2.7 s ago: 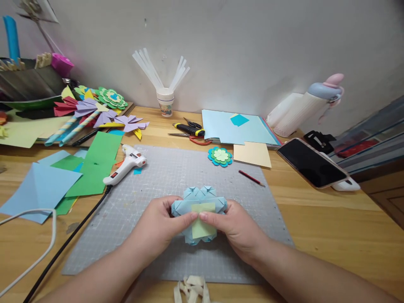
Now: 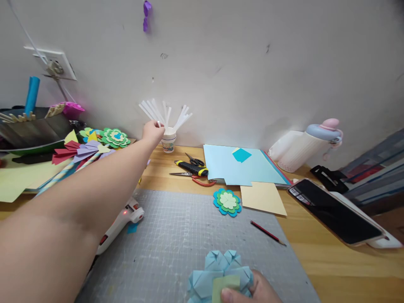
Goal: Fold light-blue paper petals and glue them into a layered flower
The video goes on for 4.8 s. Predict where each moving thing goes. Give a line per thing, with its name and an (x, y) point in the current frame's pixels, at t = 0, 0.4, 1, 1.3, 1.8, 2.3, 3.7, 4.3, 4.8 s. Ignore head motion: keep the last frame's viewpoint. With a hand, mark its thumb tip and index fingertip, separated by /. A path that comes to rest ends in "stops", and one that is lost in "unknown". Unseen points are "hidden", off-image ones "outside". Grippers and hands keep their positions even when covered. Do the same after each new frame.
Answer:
light-blue folded paper flower: hidden (220, 298) outside outside outside outside outside outside outside
small pale-green paper square: hidden (225, 301) (236, 296) (235, 299) (235, 300) (235, 299) outside outside outside
translucent hot glue stick: hidden (122, 103) outside (150, 289) (151, 276) (151, 258) outside outside hidden
white hot glue gun: (126, 216) (126, 216) (126, 216) (126, 216) (126, 216) (126, 216) (117, 210) (120, 212) (126, 274)
left hand: (165, 124)/(161, 122) (121, 93)/(134, 100) (168, 245)/(169, 262) (158, 233)/(164, 236) (157, 227)/(161, 226) (155, 217)/(157, 215) (120, 226)/(110, 221) (120, 229)/(106, 239) outside

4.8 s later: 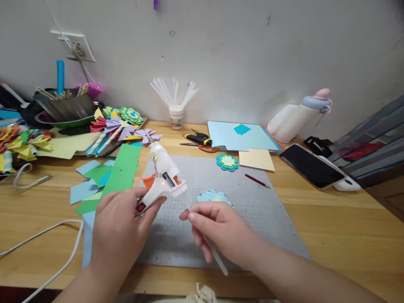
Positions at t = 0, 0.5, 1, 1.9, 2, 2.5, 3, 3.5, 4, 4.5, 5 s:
translucent hot glue stick: (210, 246) (202, 220) (208, 239) (211, 252) (212, 252) (210, 261) (87, 217) (113, 205) stops
white hot glue gun: (162, 179) (172, 185) (177, 190) (190, 205) (190, 204) (187, 201) (161, 195) (175, 210) (174, 209) (171, 208) (170, 205)
large light-blue paper sheet: (88, 236) (88, 236) (88, 236) (103, 192) (106, 192) (100, 192) stops
left hand: (162, 197)/(150, 198) (171, 205)/(159, 206) (173, 210)/(161, 211) (113, 175)/(103, 180) (116, 166)/(118, 169) (177, 217)/(179, 197) (165, 210)/(164, 208) (177, 219)/(173, 247) (178, 219)/(172, 248) (175, 217)/(175, 238) (175, 214)/(174, 234)
right hand: (183, 214)/(179, 224) (196, 222)/(196, 234) (191, 216)/(187, 224) (206, 228)/(198, 233) (205, 226)/(197, 231) (206, 231)/(200, 242) (215, 226)/(213, 236) (214, 216)/(218, 211) (213, 213)/(212, 207) (219, 209)/(207, 206) (219, 211)/(205, 204)

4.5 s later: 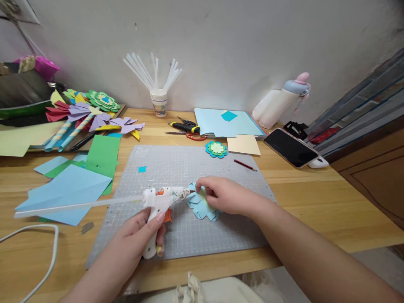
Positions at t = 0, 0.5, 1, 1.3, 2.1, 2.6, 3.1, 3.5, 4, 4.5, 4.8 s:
translucent hot glue stick: (79, 206) (77, 206) (77, 204) (83, 202) (113, 188) (113, 189) (107, 189) (126, 171) (61, 173) (58, 202) (62, 202)
white hot glue gun: (160, 202) (157, 199) (157, 199) (162, 201) (173, 197) (174, 197) (171, 200) (178, 196) (161, 190) (144, 195) (144, 196)
left hand: (165, 211)/(166, 232) (165, 208)/(165, 229) (164, 209)/(165, 228) (168, 210)/(165, 236) (182, 206)/(171, 226) (181, 206)/(170, 225) (180, 210)/(171, 227) (185, 206)/(181, 210) (171, 200)/(153, 228) (155, 203)/(145, 236) (156, 202)/(148, 234)
right hand: (211, 197)/(198, 195) (211, 199)/(196, 194) (209, 197)/(199, 196) (211, 195)/(206, 198) (213, 196)/(210, 199) (213, 197)/(210, 198) (212, 196)/(211, 193) (213, 196)/(211, 194) (216, 199)/(204, 203) (211, 211)/(201, 198) (209, 212)/(200, 198)

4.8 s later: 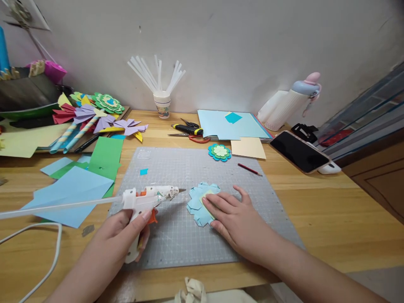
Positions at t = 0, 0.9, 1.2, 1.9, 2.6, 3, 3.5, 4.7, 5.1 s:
small pale-green paper square: (208, 204) (208, 204) (208, 204) (208, 204) (208, 204) (208, 204) (208, 204) (199, 201) (198, 199)
translucent hot glue stick: (61, 207) (50, 212) (51, 213) (59, 210) (41, 213) (187, 225) hidden (43, 261) (57, 261)
white hot glue gun: (144, 201) (141, 203) (141, 204) (151, 205) (141, 191) (159, 187) hidden (154, 227) (165, 229)
left hand: (156, 209)/(147, 240) (151, 211)/(140, 247) (150, 213)/(140, 248) (160, 213)/(149, 249) (149, 202)/(138, 223) (157, 196)/(155, 188) unknown
right hand: (211, 219)/(202, 203) (215, 217)/(207, 186) (210, 212)/(199, 182) (214, 225)/(197, 208) (225, 197)/(218, 175) (227, 199)/(220, 178) (245, 189)/(250, 194) (205, 211)/(204, 216) (206, 205)/(205, 210)

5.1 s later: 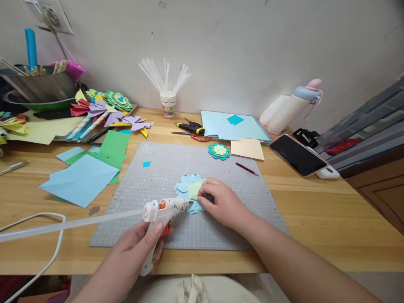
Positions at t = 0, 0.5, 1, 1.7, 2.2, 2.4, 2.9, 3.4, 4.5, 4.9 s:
translucent hot glue stick: (71, 224) (81, 217) (83, 216) (82, 202) (142, 164) (141, 148) (46, 158) (49, 187) (158, 189) (182, 189)
white hot glue gun: (162, 212) (164, 209) (166, 209) (163, 205) (175, 197) (172, 191) (144, 187) (146, 197) (146, 163) (146, 163)
left hand: (166, 221)/(168, 238) (172, 219)/(168, 240) (170, 218)/(165, 242) (172, 216)/(157, 240) (179, 209)/(175, 212) (175, 200)/(165, 210) (148, 201)/(128, 227) (148, 207)/(139, 237) (173, 183)/(171, 176) (182, 178)/(181, 177)
right hand: (202, 197)/(200, 201) (202, 197)/(201, 202) (202, 197)/(200, 202) (208, 199)/(192, 199) (209, 202)/(193, 202) (210, 204)/(192, 203) (208, 209)/(193, 207) (218, 197)/(203, 177) (213, 186)/(208, 169) (222, 181)/(218, 173)

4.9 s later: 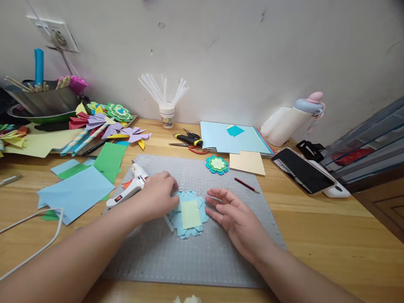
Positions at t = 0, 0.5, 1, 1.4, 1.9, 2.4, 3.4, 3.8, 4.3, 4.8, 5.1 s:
light-blue folded paper flower: (188, 213) (189, 218) (192, 209) (198, 208) (199, 230) (200, 241) (202, 242) (201, 244) (199, 205) (193, 210) (193, 210)
small pale-green paper square: (191, 214) (193, 219) (198, 208) (202, 201) (203, 221) (202, 232) (206, 241) (207, 244) hidden hidden hidden
left hand: (176, 196)/(175, 194) (187, 191)/(181, 194) (193, 198)/(191, 189) (192, 195)/(194, 196) (193, 232)/(192, 222) (194, 239)/(191, 238) (185, 254)/(193, 245) (189, 252)/(197, 244) (196, 211)/(194, 209) (197, 212)/(197, 212) (198, 215)/(197, 214)
right hand: (217, 204)/(213, 193) (218, 206)/(214, 198) (221, 207)/(217, 197) (215, 217)/(208, 206) (219, 225)/(212, 227) (219, 234)/(212, 242) (228, 236)/(220, 236) (223, 232)/(217, 238) (209, 212)/(203, 203) (202, 214)/(198, 211) (202, 214)/(199, 213)

